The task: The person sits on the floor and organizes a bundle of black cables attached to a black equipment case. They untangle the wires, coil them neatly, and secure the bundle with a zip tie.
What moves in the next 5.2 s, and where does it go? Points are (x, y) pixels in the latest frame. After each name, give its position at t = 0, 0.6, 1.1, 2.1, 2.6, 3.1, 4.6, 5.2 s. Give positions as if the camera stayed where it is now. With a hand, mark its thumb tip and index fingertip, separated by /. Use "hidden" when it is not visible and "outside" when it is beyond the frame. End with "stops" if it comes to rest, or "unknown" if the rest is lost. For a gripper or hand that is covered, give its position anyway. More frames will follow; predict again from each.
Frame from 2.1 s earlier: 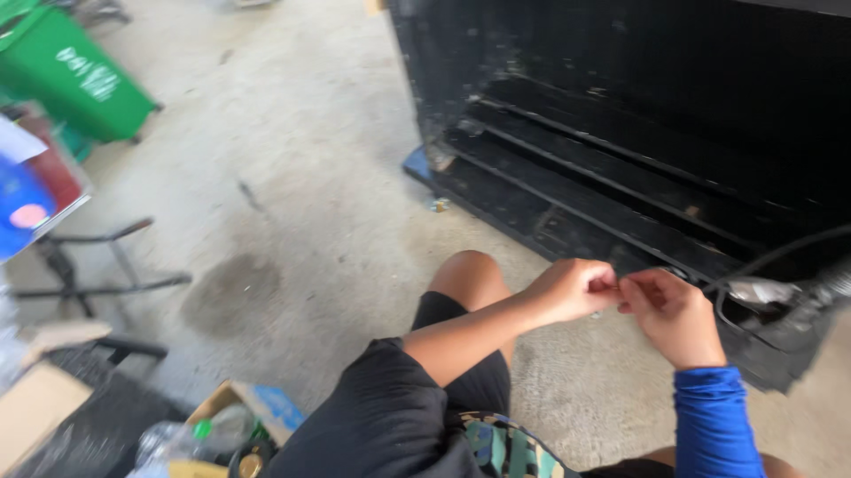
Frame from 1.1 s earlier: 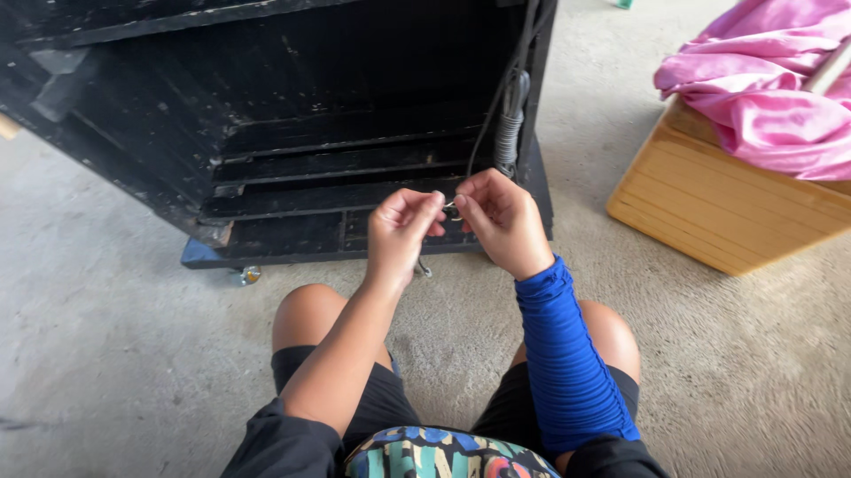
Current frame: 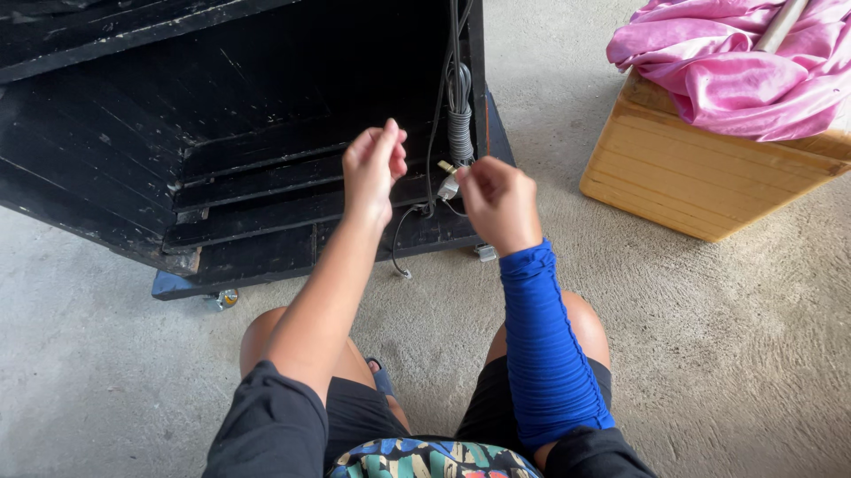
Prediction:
coiled dark cable bundle with white plug: (459, 133) (458, 136) (454, 148) (423, 196) (430, 228) (424, 218) (457, 301) (427, 281)
small metal screw hook: (449, 169) (554, 131) (558, 130) hidden hidden hidden hidden hidden
left hand: (398, 128)/(408, 143) (468, 118)/(451, 106) (466, 117)/(435, 104) (419, 160)/(435, 161) (441, 189)/(442, 186) (408, 161)/(441, 171) (454, 248)/(476, 263) (416, 228)/(443, 244)
right hand: (460, 172)/(469, 182) (562, 132)/(555, 143) (568, 130)/(560, 143) (474, 160)/(489, 175) (443, 166)/(440, 152) (423, 124)/(436, 130) (498, 113)/(508, 129) (434, 136)/(436, 164)

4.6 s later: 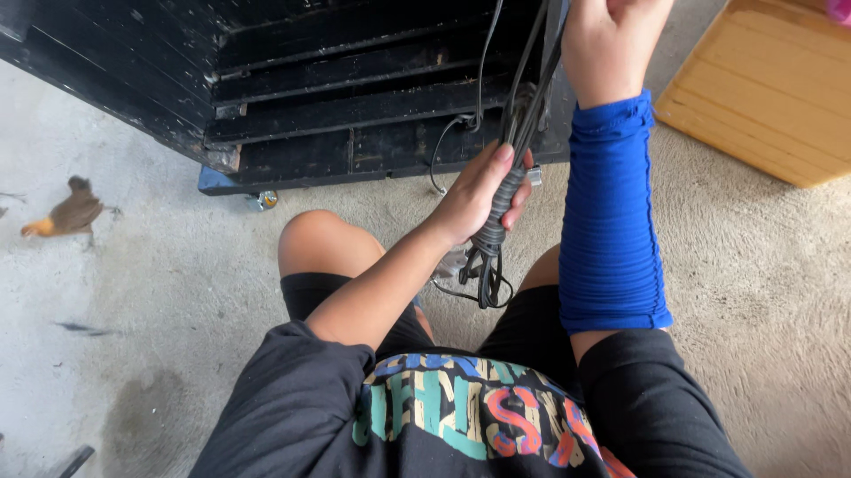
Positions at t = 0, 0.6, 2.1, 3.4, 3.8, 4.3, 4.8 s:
coiled dark cable bundle with white plug: (497, 212) (465, 186) (485, 130) (444, 130) (419, 83) (423, 90) (428, 97)
left hand: (503, 148)/(526, 171) (461, 120)/(491, 144) (511, 94)/(508, 102) (462, 124)/(462, 96) (423, 109)/(417, 82) unknown
right hand: outside outside/(495, 36) outside/(594, 30) (441, 103)/(468, 84) (406, 80)/(435, 86) unknown

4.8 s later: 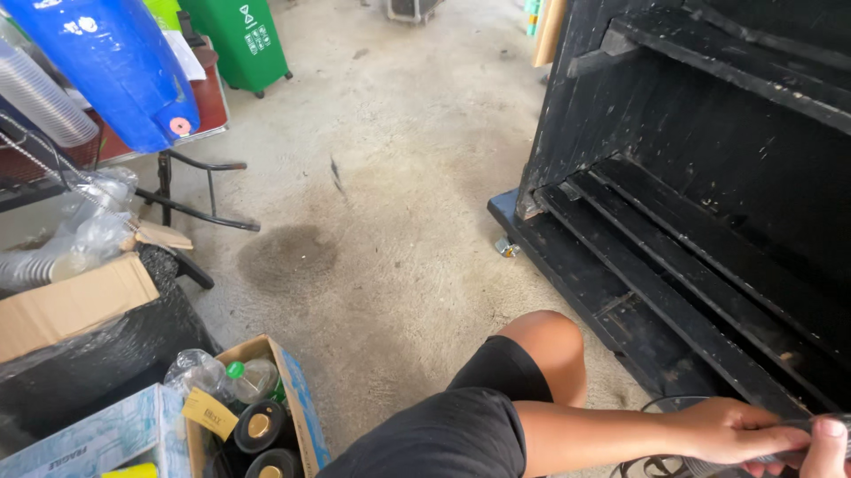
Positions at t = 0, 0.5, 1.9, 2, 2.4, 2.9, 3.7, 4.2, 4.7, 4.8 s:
coiled dark cable bundle with white plug: (785, 441) outside outside outside outside outside (747, 402) (761, 384) (733, 345) (730, 344)
left hand: (806, 438)/(808, 461) (810, 470)/outside outside outside outside outside (774, 354)/(777, 396) (757, 405)/(738, 423) (704, 325)/(716, 385) (703, 325)/(719, 385)
right hand: (826, 405)/(790, 421) outside/(834, 467) outside outside outside outside outside (753, 465)/(745, 477) (702, 451)/(720, 430) (683, 445)/(716, 424)

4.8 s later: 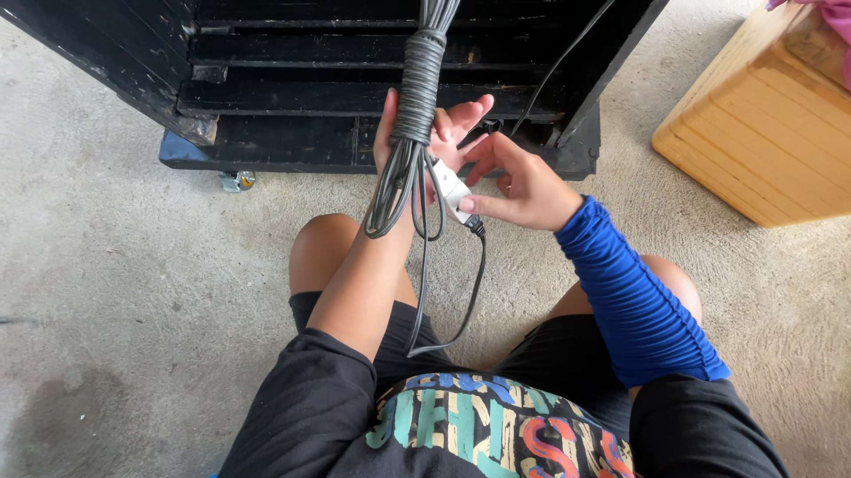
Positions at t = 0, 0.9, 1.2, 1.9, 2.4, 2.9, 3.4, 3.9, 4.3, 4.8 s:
coiled dark cable bundle with white plug: (418, 93) (405, 86) (404, 108) (525, 120) (515, 247) (487, 280) (507, 175) (483, 199) (484, 197) (451, 162)
left hand: (390, 97)/(441, 140) (397, 100)/(432, 95) (399, 134)/(435, 124) (546, 232)/(566, 162) (530, 344)/(529, 327) (493, 365)/(501, 360) (495, 212)/(486, 205) (447, 192)/(498, 186) (489, 208)/(502, 199) (471, 168)/(461, 157)
right hand: (465, 210)/(469, 165) (462, 223)/(473, 223) (474, 260)/(475, 247) (548, 223)/(576, 198) (550, 367)/(567, 340) (538, 407)/(552, 389) (535, 231)/(551, 212) (533, 227)/(542, 212) (515, 263)/(530, 250) (492, 249)/(501, 238)

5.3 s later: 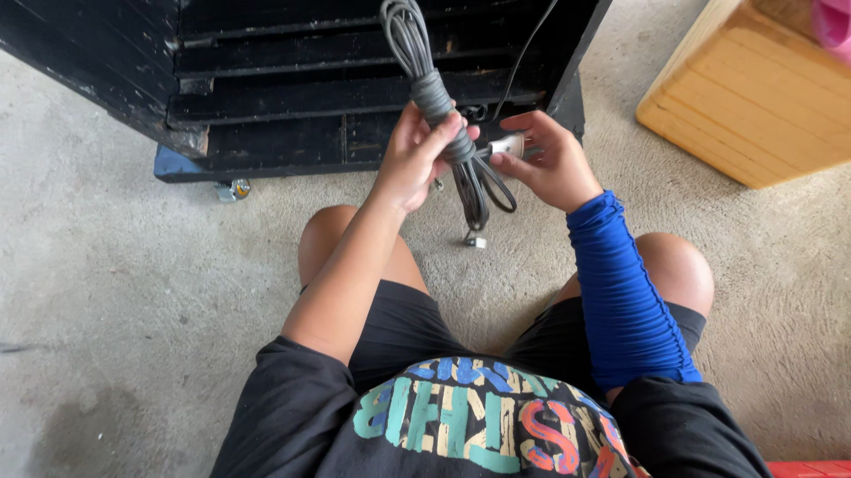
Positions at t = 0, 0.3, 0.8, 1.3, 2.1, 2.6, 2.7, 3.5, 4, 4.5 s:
coiled dark cable bundle with white plug: (441, 117) (459, 70) (465, 105) (443, 92) (449, 98) (435, 93) (419, 92) (433, 96) (441, 95) (421, 91)
small metal screw hook: hidden hidden hidden hidden hidden hidden hidden hidden (520, 179) (492, 246)
left hand: (452, 119)/(448, 107) (475, 68)/(469, 64) (485, 90)/(479, 88) (449, 81)/(455, 72) (454, 79)/(458, 77) (420, 72)/(444, 71) (397, 65)/(433, 66) (421, 65)/(451, 70) (418, 66)/(459, 73) (381, 70)/(426, 61)
right hand: (493, 159)/(501, 130) (536, 127)/(526, 122) (514, 141)/(505, 135) (526, 141)/(538, 149) (491, 164)/(509, 172) (517, 141)/(517, 156) (504, 164)/(504, 173) (524, 194)/(519, 193) (507, 173)/(509, 163) (456, 194)/(452, 205)

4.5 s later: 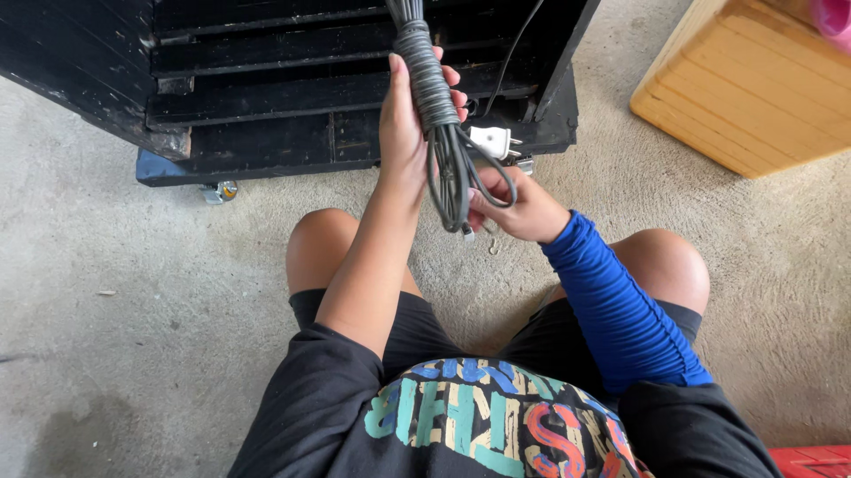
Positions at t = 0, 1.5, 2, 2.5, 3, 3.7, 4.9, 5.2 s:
coiled dark cable bundle with white plug: (428, 82) (444, 83) (475, 63) (466, 4) (471, 23) (500, 48) (447, 99) (435, 91)
left hand: (386, 60)/(433, 50) (445, 72)/(440, 48) (494, 87)/(497, 54) (468, 69)/(502, 48) (446, 71)/(501, 70) (464, 78)/(492, 71) (458, 72)/(464, 97) (442, 56)/(453, 81)
right hand: (466, 191)/(461, 202) (500, 150)/(518, 129) (521, 120)/(534, 112) (542, 114)/(549, 99) (527, 132)/(506, 122) (515, 126)/(526, 90) (476, 197)/(481, 197) (478, 207)/(482, 205)

